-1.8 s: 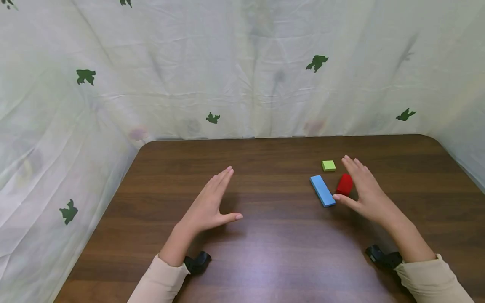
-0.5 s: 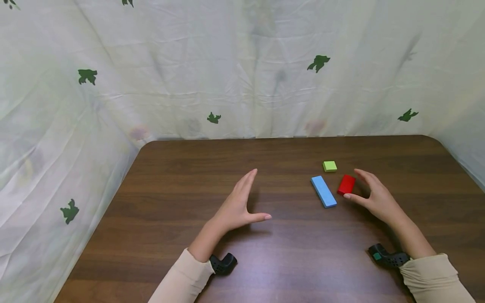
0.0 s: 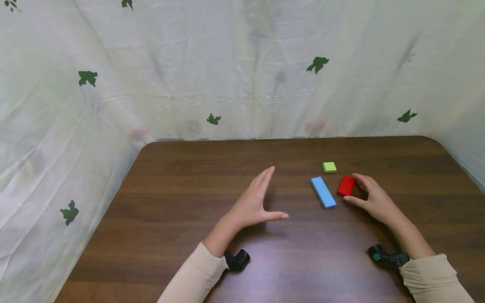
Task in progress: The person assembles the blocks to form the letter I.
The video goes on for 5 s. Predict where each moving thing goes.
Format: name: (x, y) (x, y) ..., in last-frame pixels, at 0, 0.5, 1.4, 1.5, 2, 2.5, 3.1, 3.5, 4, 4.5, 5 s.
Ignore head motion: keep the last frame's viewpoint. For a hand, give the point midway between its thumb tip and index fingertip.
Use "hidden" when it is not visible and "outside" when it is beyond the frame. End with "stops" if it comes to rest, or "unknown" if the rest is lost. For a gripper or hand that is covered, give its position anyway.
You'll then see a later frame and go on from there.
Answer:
long blue block: (324, 193) (324, 193) (324, 193) (324, 193) (324, 193) (324, 192) (322, 190) (324, 187) (321, 182) (310, 183) (292, 184)
left hand: (274, 190) (293, 187) (308, 185) (308, 186) (311, 189) (314, 191) (313, 189) (314, 186) (311, 182) (300, 182) (283, 185)

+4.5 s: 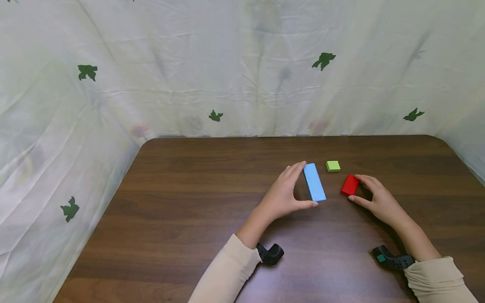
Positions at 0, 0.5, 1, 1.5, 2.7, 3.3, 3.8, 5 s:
long blue block: (314, 183) (296, 184) (287, 187) hidden (284, 192) (284, 193) (284, 193) hidden
red rectangular block: (349, 185) (349, 185) (349, 185) (349, 185) (350, 186) (346, 184) (334, 188) (302, 217)
left hand: (304, 182) (286, 184) (277, 186) unknown

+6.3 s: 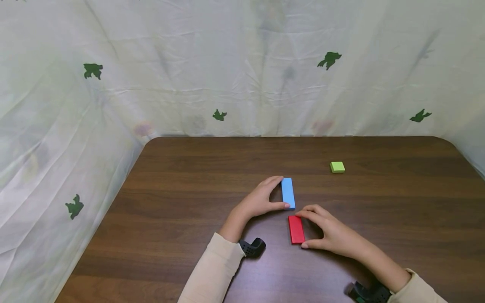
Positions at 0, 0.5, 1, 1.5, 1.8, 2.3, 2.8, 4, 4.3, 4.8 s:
red rectangular block: (296, 230) (294, 227) (292, 223) stops

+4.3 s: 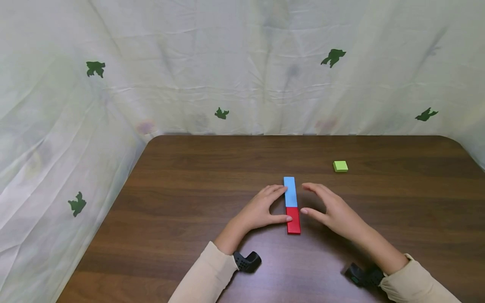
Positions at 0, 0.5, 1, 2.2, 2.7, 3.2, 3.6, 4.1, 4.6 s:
small green square block: (340, 167) (340, 167) (340, 167) (341, 166) (340, 166) (339, 162) (334, 157) (321, 154) (306, 154)
right hand: (295, 199) (312, 175) (327, 164) (333, 165) (335, 165) (334, 160) (329, 157) (316, 154) (302, 155)

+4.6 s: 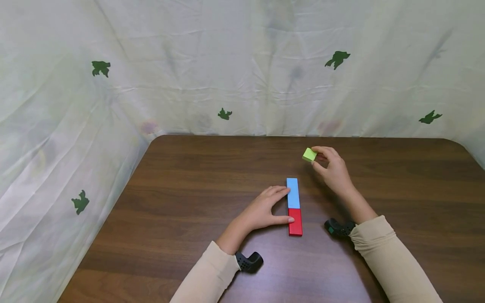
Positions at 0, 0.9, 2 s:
small green square block: (309, 155) (293, 167) (291, 170)
right hand: (305, 156) (289, 168) (287, 169)

